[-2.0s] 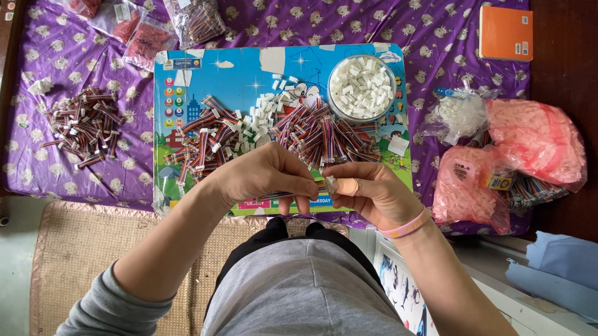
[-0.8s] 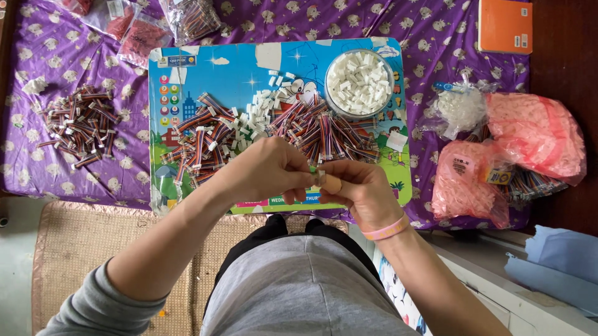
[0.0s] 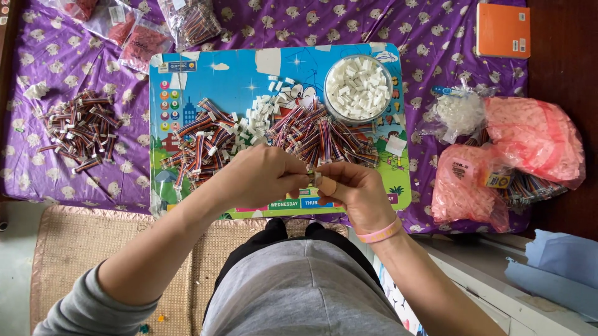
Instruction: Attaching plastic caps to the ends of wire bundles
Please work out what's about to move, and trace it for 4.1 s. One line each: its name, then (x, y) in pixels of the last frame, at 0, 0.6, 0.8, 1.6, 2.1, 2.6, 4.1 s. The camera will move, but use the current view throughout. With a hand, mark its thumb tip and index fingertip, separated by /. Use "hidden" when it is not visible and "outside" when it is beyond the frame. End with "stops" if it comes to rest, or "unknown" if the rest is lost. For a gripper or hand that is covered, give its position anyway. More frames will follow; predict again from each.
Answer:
multicolored wire bundle: (308, 179) (302, 167) (308, 166) (306, 169) (304, 164) (193, 135) hidden
white plastic cap: (318, 179) (325, 170) (324, 167) (320, 168) (317, 165) (206, 131) hidden
left hand: (306, 176)/(307, 190) (319, 170)/(308, 168) (309, 172)/(299, 173) (306, 176)/(303, 178) (307, 167)/(300, 172) (200, 142)/(200, 146) (305, 113)/(301, 124)
right hand: (317, 179)/(318, 171) (325, 171)/(325, 163) (328, 171)/(324, 163) (323, 172)/(321, 162) (318, 167)/(316, 160) (367, 104)/(366, 93) (304, 149)/(300, 156)

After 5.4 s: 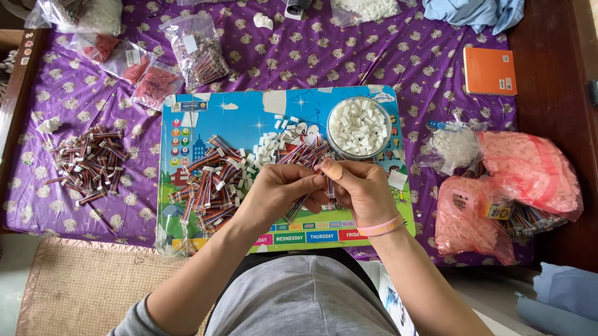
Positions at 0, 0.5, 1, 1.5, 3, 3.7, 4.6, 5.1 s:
handful of white plastic caps: hidden (349, 189) (348, 190) hidden hidden hidden (348, 164) (351, 159)
multicolored wire bundle: (330, 184) (328, 187) (327, 176) (331, 176) (299, 167) (298, 169) (313, 165) (316, 157)
left hand: (324, 179)/(326, 189) (324, 182)/(329, 186) (322, 171)/(327, 179) (327, 167)/(333, 172) (319, 167)/(322, 169) (320, 169)/(321, 169) (316, 166)/(316, 176) (318, 160)/(321, 175)
right hand: (327, 162)/(325, 178) (337, 178)/(328, 168) (329, 169)/(320, 161) (333, 167)/(324, 158) (337, 161)/(327, 150) (331, 164)/(325, 153) (320, 163)/(321, 159) (325, 157)/(326, 150)

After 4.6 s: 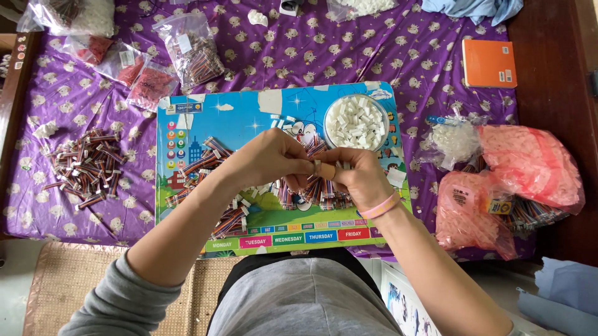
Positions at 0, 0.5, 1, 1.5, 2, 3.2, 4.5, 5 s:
handful of white plastic caps: (344, 165) (347, 160) (339, 167) (357, 170) (322, 195) hidden hidden hidden
multicolored wire bundle: (307, 167) (310, 159) (305, 166) (230, 166) hidden hidden hidden hidden
multicolored wire bundle: hidden hidden hidden hidden hidden (319, 183) (324, 160) (322, 162)
left hand: (311, 169)/(311, 179) (312, 163)/(315, 177) (304, 167)/(305, 184) (244, 173)/(246, 168) (308, 180)/(303, 188) (321, 173)/(310, 159) (329, 168)/(333, 168) (340, 160)/(341, 177)
right hand: (315, 164)/(315, 160) (320, 158)/(320, 151) (313, 166)/(313, 159) (347, 134)/(336, 143) (309, 177)/(305, 188) (322, 200)/(328, 213) (333, 177)/(325, 180) (320, 185)/(336, 205)

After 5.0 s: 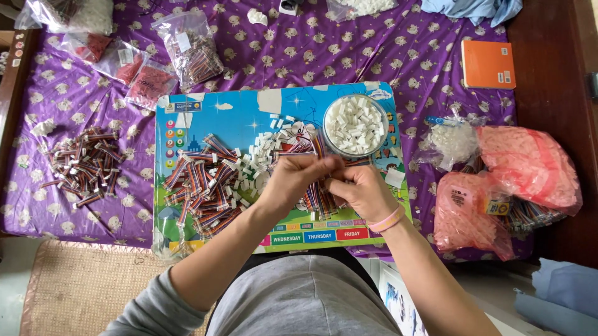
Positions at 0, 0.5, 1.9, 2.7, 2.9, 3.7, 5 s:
handful of white plastic caps: hidden hidden (355, 188) hidden hidden (364, 191) (346, 177)
multicolored wire bundle: (321, 161) (318, 185) (323, 176) (321, 177) (324, 181) (297, 185) (308, 180)
left hand: (340, 159)/(341, 175) (327, 164)/(337, 171) (319, 171)/(325, 178) (319, 174)/(323, 182) (321, 182)/(325, 189) (316, 185)/(317, 187) (312, 178)/(310, 184)
right hand: (320, 183)/(335, 204) (338, 156)/(340, 181) (335, 167)/(325, 155) (330, 172)/(320, 162) (331, 167)/(319, 168) (338, 182)/(328, 169) (319, 179)/(318, 173)

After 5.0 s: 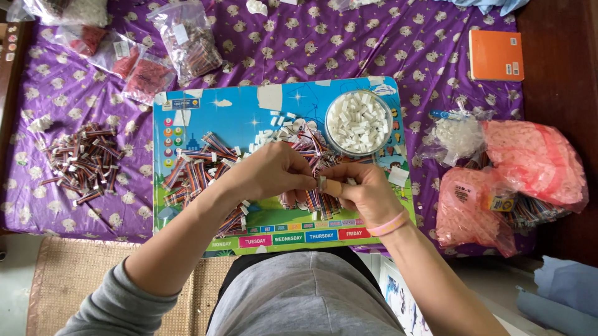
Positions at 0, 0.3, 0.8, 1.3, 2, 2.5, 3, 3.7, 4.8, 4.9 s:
multicolored wire bundle: (311, 185) (315, 177) (317, 180) (314, 180) (224, 166) hidden hidden hidden hidden hidden
white plastic cap: (322, 184) (326, 176) (329, 176) (323, 178) (241, 164) hidden hidden hidden hidden hidden
multicolored wire bundle: hidden hidden hidden hidden (345, 181) (322, 186) (314, 188) (317, 187) (324, 192) (326, 193)
left hand: (315, 185)/(313, 191) (317, 177)/(315, 181) (321, 171)/(324, 185) (313, 181)/(313, 196) (246, 172)/(242, 180) (321, 194)/(323, 198) (321, 165)/(330, 169) (312, 167)/(317, 176) (324, 189)/(326, 198) (324, 186)/(327, 196)
right hand: (322, 184)/(321, 177) (327, 177)/(325, 170) (330, 176)/(325, 168) (323, 181)/(323, 174) (358, 188)/(358, 191) (333, 199)/(331, 204) (335, 195)/(327, 197) (343, 156)/(317, 160) (331, 176)/(325, 173) (326, 184)/(321, 178)

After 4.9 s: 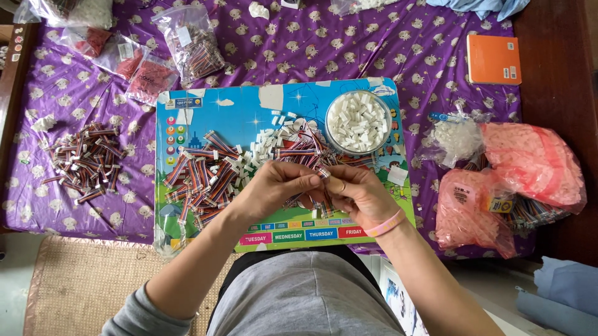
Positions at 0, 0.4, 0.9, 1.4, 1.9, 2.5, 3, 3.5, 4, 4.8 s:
multicolored wire bundle: (324, 187) (300, 195) (300, 193) (315, 187) (314, 182) (280, 180) hidden hidden hidden hidden
white plastic cap: hidden (329, 187) (328, 187) (325, 186) (324, 179) (297, 176) hidden hidden hidden hidden
multicolored wire bundle: hidden hidden hidden hidden hidden hidden (309, 192) (314, 178) (307, 177) (318, 180)
left hand: (323, 179)/(325, 189) (317, 193)/(319, 200) (316, 194)/(318, 197) (318, 190)/(316, 198) (316, 183)/(321, 198) (291, 181)/(292, 186) (282, 186)/(280, 183) (318, 181)/(323, 190) (306, 152)/(317, 153) (312, 167)/(317, 173)
right hand: (325, 179)/(319, 174) (336, 189)/(327, 181) (334, 188)/(324, 178) (326, 187)/(323, 179) (326, 182)/(324, 176) (320, 178)/(321, 182) (309, 205)/(316, 206) (313, 194)/(315, 202) (317, 197)/(314, 203) (337, 159)/(321, 152)

